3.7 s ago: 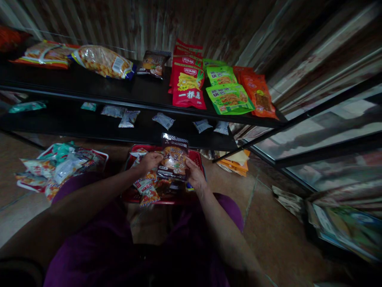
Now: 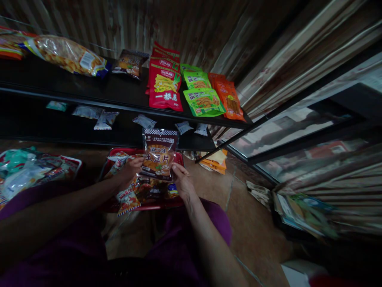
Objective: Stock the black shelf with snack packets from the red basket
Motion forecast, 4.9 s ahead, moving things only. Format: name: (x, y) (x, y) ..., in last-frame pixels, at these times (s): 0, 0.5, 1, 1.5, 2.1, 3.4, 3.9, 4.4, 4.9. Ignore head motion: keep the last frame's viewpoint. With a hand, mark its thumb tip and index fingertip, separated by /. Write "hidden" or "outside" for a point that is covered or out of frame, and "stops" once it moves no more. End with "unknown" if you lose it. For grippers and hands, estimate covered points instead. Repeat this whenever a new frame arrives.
brown potato chip packet with checkered top edge: (159, 155) (150, 168) (145, 173) (147, 166) (152, 162) (152, 173) (153, 176) (146, 176) (146, 171)
left hand: (145, 170)/(147, 160) (142, 147)/(143, 138) (143, 150)/(141, 150) (141, 146)/(140, 146) (150, 153)/(149, 148) (144, 153)/(147, 154) (144, 151)/(145, 153) (140, 146)/(139, 152) (138, 142)/(137, 148)
right hand: (173, 166)/(174, 164) (165, 172)/(164, 171) (162, 172)/(161, 172) (162, 168)/(161, 165) (155, 172)/(148, 168) (172, 160)/(170, 160) (170, 159)/(170, 159) (161, 164)/(162, 162) (158, 165)/(163, 165)

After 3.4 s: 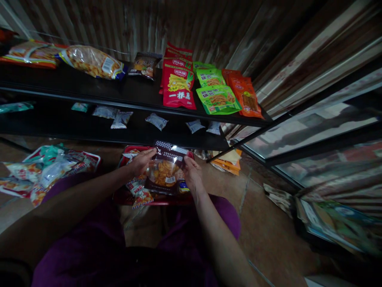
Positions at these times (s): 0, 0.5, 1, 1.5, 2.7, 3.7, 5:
brown potato chip packet with checkered top edge: (166, 169) (167, 173) (160, 172) (160, 167) (165, 155) (169, 141) (169, 153)
left hand: (158, 150)/(160, 151) (158, 148)/(159, 150) (154, 143)/(153, 149) (152, 139)/(151, 145) (157, 151)/(159, 151) (159, 159)/(160, 154) (163, 165)/(166, 158)
right hand: (185, 157)/(183, 157) (184, 157)/(183, 157) (175, 161)/(175, 159) (172, 162)/(176, 162) (178, 158)/(182, 155) (178, 162)/(182, 162) (179, 160)/(186, 149)

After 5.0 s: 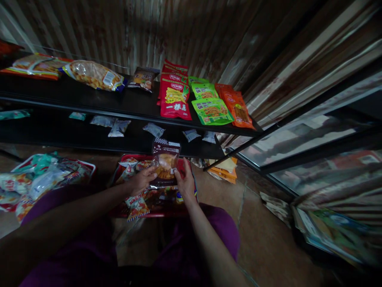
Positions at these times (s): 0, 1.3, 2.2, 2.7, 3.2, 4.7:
brown potato chip packet with checkered top edge: (165, 163) (173, 162) (165, 170) (159, 162) (163, 162) (156, 168)
left hand: (160, 174)/(163, 167) (168, 185)/(171, 172) (155, 159)/(155, 160) (151, 156)/(148, 159) (155, 175)/(153, 172) (146, 164)/(146, 170)
right hand: (176, 170)/(183, 159) (171, 176)/(170, 167) (173, 172)/(165, 171) (168, 175)/(169, 167) (173, 173)/(173, 167) unknown

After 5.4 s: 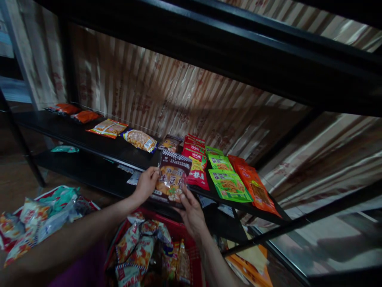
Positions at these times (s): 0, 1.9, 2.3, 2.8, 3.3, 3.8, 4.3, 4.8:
brown potato chip packet with checkered top edge: (171, 178) (170, 151) (171, 150) (170, 151) (170, 150) stops
left hand: (158, 173)/(160, 172) (167, 147)/(163, 141) (168, 148)/(165, 143) (167, 148)/(164, 142) (167, 148)/(164, 141) (173, 151)/(176, 147) (167, 217)/(174, 212) (168, 218)/(173, 212)
right hand: (180, 194)/(181, 185) (174, 147)/(178, 143) (176, 146)/(178, 143) (176, 145)/(178, 143) (176, 144)/(179, 142) (176, 149)/(178, 144) (170, 213)/(163, 198) (170, 212)/(163, 201)

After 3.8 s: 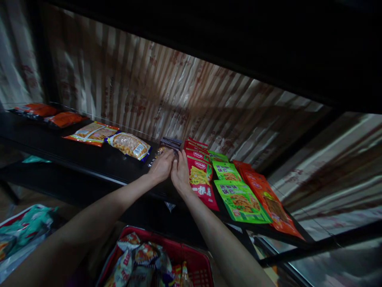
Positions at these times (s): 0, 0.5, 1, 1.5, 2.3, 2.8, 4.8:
left hand: (171, 162)/(175, 156) (166, 258)/(176, 248) (167, 253)/(174, 243) (161, 278)/(171, 259) outside outside unknown
right hand: (176, 160)/(178, 152) (171, 253)/(160, 229) (170, 246)/(161, 229) (165, 266)/(158, 244) outside/(149, 281) outside outside/(136, 275)

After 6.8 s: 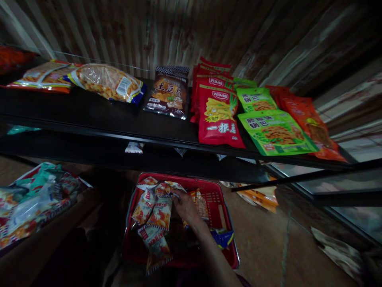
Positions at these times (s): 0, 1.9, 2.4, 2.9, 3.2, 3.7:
right hand: (175, 196)/(169, 191) (177, 205)/(168, 196) (177, 210)/(167, 201) unknown

